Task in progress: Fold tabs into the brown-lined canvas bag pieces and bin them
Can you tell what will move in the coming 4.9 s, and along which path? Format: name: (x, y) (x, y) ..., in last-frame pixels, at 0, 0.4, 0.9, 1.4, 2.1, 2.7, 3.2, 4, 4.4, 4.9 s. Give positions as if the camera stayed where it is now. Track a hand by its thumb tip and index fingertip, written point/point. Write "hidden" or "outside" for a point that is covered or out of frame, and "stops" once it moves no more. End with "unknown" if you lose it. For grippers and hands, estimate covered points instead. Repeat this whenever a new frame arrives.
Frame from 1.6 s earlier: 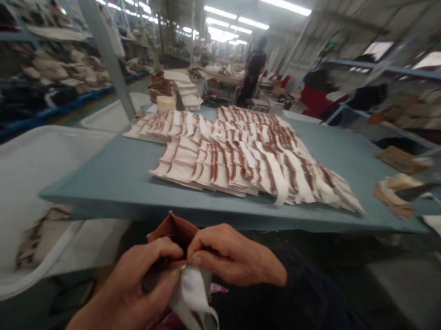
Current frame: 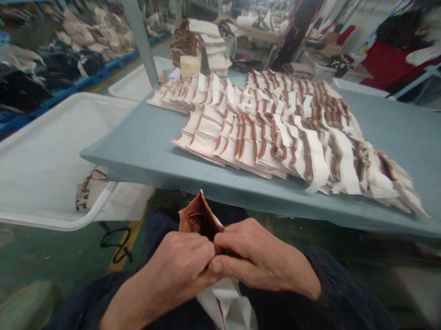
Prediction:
brown-lined canvas bag piece: (212, 266) (214, 264) (228, 257) (223, 248) (219, 261) (216, 262) (212, 267) (197, 266) (194, 269) (206, 261)
left hand: (228, 259)/(206, 281) (169, 203)/(177, 181) (193, 216)/(222, 196) (198, 224)/(203, 232) (201, 232)/(208, 253) (201, 232)/(198, 251) (204, 233)/(197, 249) (178, 231)/(182, 249) (175, 226)/(171, 244) (180, 231)/(201, 234)
right hand: (201, 267)/(220, 266) (214, 259)/(233, 268) (260, 264)/(263, 259) (262, 199)/(261, 210) (204, 260)/(220, 234) (210, 232)/(213, 237) (200, 236)/(209, 236) (196, 224)/(192, 234) (190, 232)/(191, 229) (200, 236)/(205, 238)

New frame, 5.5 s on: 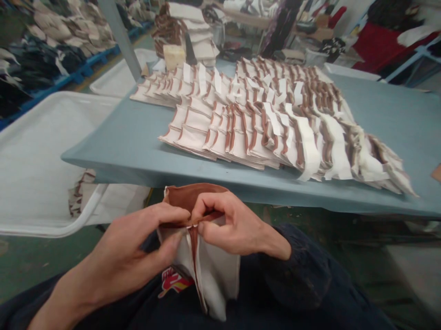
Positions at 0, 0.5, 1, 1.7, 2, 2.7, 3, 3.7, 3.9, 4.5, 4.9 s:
brown-lined canvas bag piece: (203, 252) (200, 252) (184, 258) (162, 262) (178, 256) (182, 250) (177, 253) (166, 258) (166, 259) (169, 255) (186, 248)
left hand: (177, 227)/(191, 224) (182, 228)/(182, 242) (173, 239)/(171, 258) (145, 210)/(149, 238) unknown
right hand: (198, 230)/(197, 231) (185, 234)/(192, 234) (175, 254)/(196, 253) (173, 241)/(199, 250) (200, 208)/(202, 216) (195, 207)/(194, 215) (185, 224)/(188, 224) (168, 233)/(179, 234) (168, 232)/(179, 235) (179, 229)/(187, 231) (187, 226)/(197, 227)

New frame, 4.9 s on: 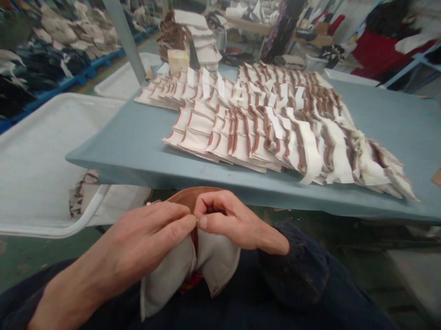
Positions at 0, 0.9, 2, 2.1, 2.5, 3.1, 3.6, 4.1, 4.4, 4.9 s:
brown-lined canvas bag piece: (192, 249) (197, 246) (160, 280) (172, 262) (187, 242) (194, 241) (185, 266) (177, 269) (172, 273) (174, 270)
left hand: (176, 222)/(194, 228) (191, 235)/(187, 249) (155, 254)/(133, 269) (142, 214)/(146, 248) (172, 226)/(175, 233) (190, 215)/(185, 223) (186, 232)/(187, 247) (174, 232)/(173, 247) (161, 232)/(162, 244) (162, 226)/(159, 245)
right hand: (193, 228)/(202, 228) (204, 238)/(201, 242) (185, 256)/(199, 271) (202, 216)/(210, 229) (205, 191)/(211, 200) (206, 180)/(206, 189) (176, 250)/(199, 228) (177, 238)/(187, 240) (180, 223)/(185, 237) (180, 231)/(184, 235)

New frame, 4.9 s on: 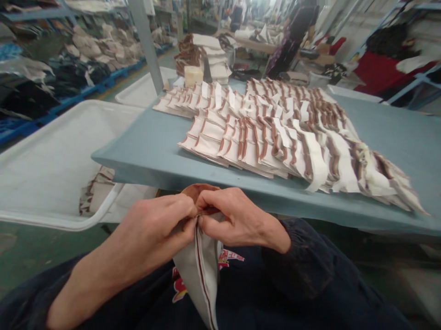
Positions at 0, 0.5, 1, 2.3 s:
brown-lined canvas bag piece: (199, 252) (204, 248) (207, 249) (194, 251)
left hand: (188, 213)/(185, 230) (198, 219)/(211, 221) (189, 223)/(214, 218) (201, 212)/(178, 237)
right hand: (202, 220)/(206, 223) (207, 225)/(211, 226) (207, 223)/(214, 227) (201, 222)/(211, 232)

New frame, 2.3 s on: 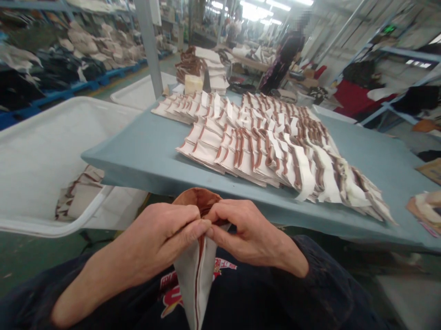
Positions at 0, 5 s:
brown-lined canvas bag piece: (196, 257) (207, 208)
short white strip: (275, 145) (251, 157)
left hand: (203, 217)/(180, 243) (213, 190)/(212, 192)
right hand: (203, 227)/(212, 237) (259, 149)/(260, 157)

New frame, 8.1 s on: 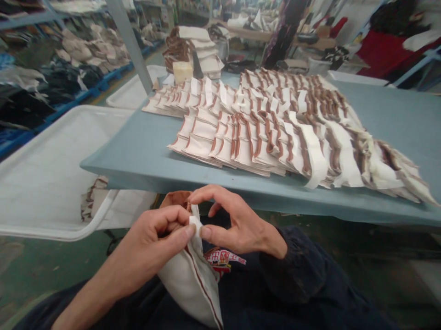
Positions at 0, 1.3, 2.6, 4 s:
brown-lined canvas bag piece: (189, 266) (183, 264) (181, 255) (173, 237)
short white strip: (196, 223) (183, 216) (193, 225) (178, 228)
left hand: (199, 230)/(189, 243) (188, 219)/(174, 233) (170, 210)/(162, 225) (174, 223)/(177, 243)
right hand: (194, 234)/(189, 210) (190, 216)/(183, 218) (189, 216)/(198, 228) (176, 224)/(185, 229)

